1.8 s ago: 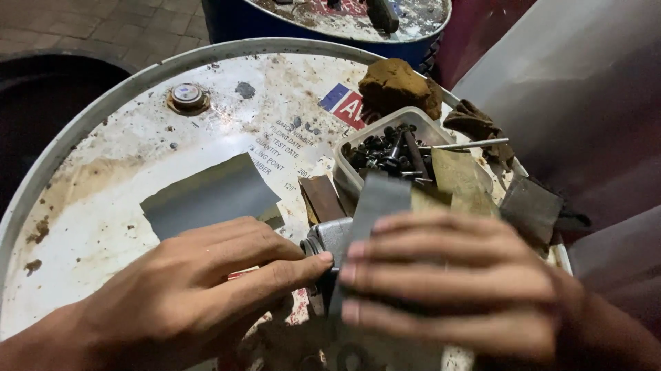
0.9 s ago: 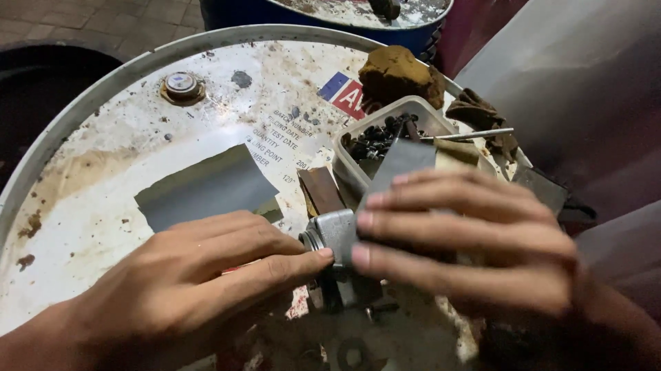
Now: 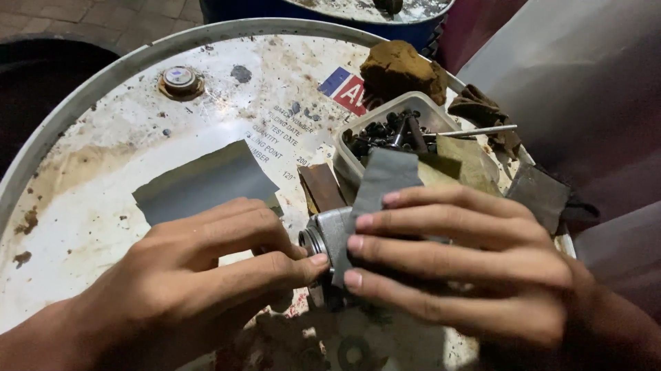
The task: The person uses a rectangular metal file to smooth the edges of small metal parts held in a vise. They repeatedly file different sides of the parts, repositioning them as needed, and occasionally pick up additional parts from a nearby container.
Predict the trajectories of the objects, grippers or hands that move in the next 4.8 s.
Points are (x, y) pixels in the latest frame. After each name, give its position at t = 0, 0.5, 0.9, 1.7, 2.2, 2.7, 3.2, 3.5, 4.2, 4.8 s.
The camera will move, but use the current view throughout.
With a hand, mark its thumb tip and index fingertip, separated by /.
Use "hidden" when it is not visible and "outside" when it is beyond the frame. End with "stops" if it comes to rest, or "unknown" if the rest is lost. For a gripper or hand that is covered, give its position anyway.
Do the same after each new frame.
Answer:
folded gray sandpaper: (378, 206) (388, 211) (381, 216) (417, 198) (436, 189) (424, 204) (431, 226) (433, 232) (452, 227) (395, 226)
dark steel bolt: hidden hidden hidden (329, 269) (322, 264) (316, 260) (324, 260) (329, 260) (341, 260) (335, 273)
left hand: (300, 280)/(315, 262) (302, 286)/(322, 262) (295, 287)/(320, 262) (301, 277)/(321, 253) (306, 272)/(303, 248) (309, 273)/(312, 251) (303, 256)/(307, 236) (289, 258)/(306, 234) (319, 311)/(337, 234) (321, 314)/(325, 269)
right hand: (377, 291)/(342, 281) (419, 335)/(342, 287) (386, 309)/(340, 289) (420, 229)/(372, 201) (421, 183)/(415, 182) (423, 228)/(425, 223) (418, 257)/(446, 253) (442, 259)/(427, 255) (440, 258)/(406, 229) (422, 311)/(370, 276)

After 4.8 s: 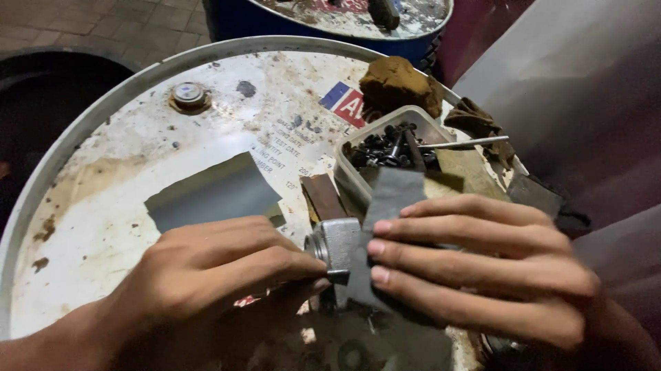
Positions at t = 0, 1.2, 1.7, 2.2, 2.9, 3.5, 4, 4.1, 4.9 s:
folded gray sandpaper: (386, 232) (346, 244) (340, 258) (340, 251) (349, 238) (368, 207) (387, 212) (389, 207) (491, 147)
dark steel bolt: (333, 275) hidden hidden hidden hidden hidden (328, 342) (326, 341) (308, 335)
left hand: (320, 312)/(324, 272) (293, 284)/(317, 269) (291, 269)/(309, 274) (295, 282)/(305, 278) (286, 282)/(312, 265) (293, 270)/(302, 269) (318, 364)/(314, 345) (314, 361)/(305, 350) (367, 215)/(374, 209)
right hand: (409, 308)/(364, 278) (352, 309)/(373, 295) (326, 308)/(330, 300) (318, 310)/(317, 307) (330, 296)/(334, 297) (345, 259)/(346, 257) (396, 238)/(380, 217) (394, 227)/(389, 217) (492, 118)/(481, 122)

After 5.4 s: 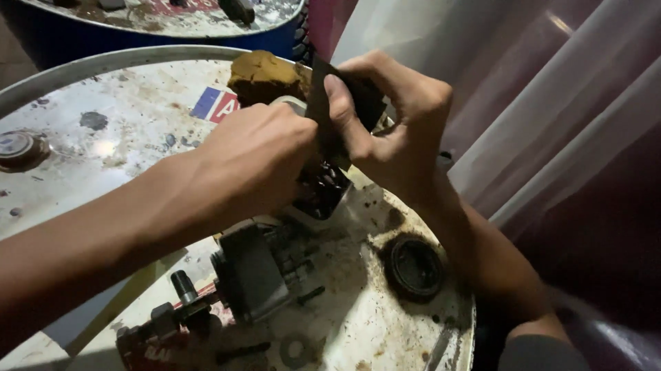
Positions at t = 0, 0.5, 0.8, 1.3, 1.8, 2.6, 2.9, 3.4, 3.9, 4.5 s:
folded gray sandpaper: (341, 108) (338, 114) (323, 135) (296, 208) (298, 193) (305, 178) (288, 189) (260, 183) (262, 189) (283, 138)
steel flange-head bolt: hidden (269, 160) (275, 159) (259, 182) (251, 206) (246, 198) (245, 198) (236, 197) (243, 189) (235, 190)
left hand: (285, 159)/(277, 178) (301, 179)/(305, 173) (275, 172)/(292, 136) (257, 196)/(258, 176) (262, 226)/(245, 193) (244, 222)/(238, 203) (243, 224)/(244, 212) (243, 219)/(241, 206) (246, 214)/(245, 208) (241, 210)/(224, 194)
right hand: (330, 79)/(335, 88) (335, 79)/(339, 91) (310, 125)/(314, 121) (257, 217)/(258, 182) (271, 218)/(286, 186) (301, 180)/(310, 166) (286, 221)/(284, 202) (258, 222)/(257, 203) (259, 210)/(248, 193) (270, 211)/(255, 204)

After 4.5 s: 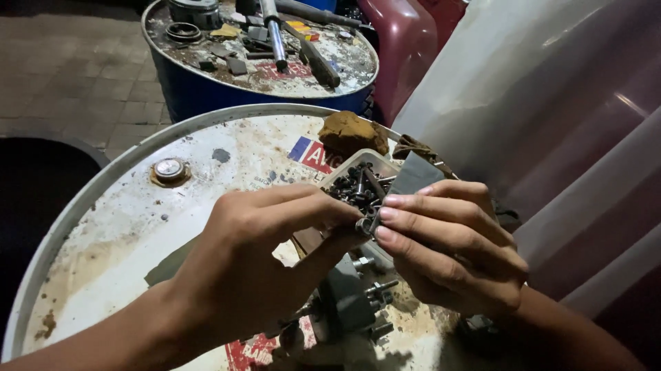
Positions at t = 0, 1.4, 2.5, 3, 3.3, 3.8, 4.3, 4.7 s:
folded gray sandpaper: (408, 191) (414, 200) (411, 207) (414, 204) (410, 210) (404, 202) (410, 188) (410, 192)
steel flange-head bolt: (365, 225) (366, 236) (368, 229) (368, 234) (370, 237) (367, 235) stops
left hand: (366, 241)/(357, 227) (369, 250)/(365, 234) (369, 247)/(373, 239) (368, 254)/(371, 241) (368, 255)/(366, 242) (366, 255)/(362, 241) (369, 253)/(364, 238) (365, 245)/(363, 240)
right hand: (391, 245)/(380, 238) (399, 256)/(395, 252) (397, 254)/(390, 245) (401, 252)/(395, 242) (406, 244)/(406, 238) (413, 255)/(406, 242) (403, 256)/(390, 249) (403, 291)/(372, 261)

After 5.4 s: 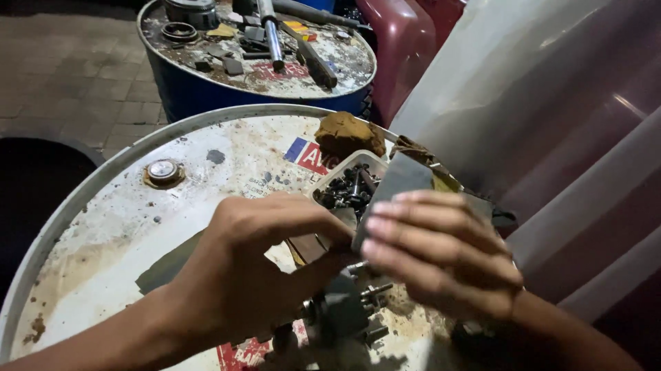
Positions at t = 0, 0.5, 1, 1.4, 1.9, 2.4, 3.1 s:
folded gray sandpaper: (398, 196) (400, 201) (398, 198) (403, 194) (407, 194) (394, 216) (391, 217)
left hand: (357, 254)/(350, 253) (360, 255)/(351, 255) (356, 253)/(349, 249) (355, 246)/(360, 234) (357, 246)/(359, 236) (347, 247)/(355, 242) (342, 245)/(350, 242)
right hand: (388, 273)/(364, 248) (397, 278)/(370, 252) (391, 262)/(372, 237) (410, 235)/(401, 218) (414, 257)/(386, 235) (397, 311)/(352, 279) (387, 311)/(351, 285)

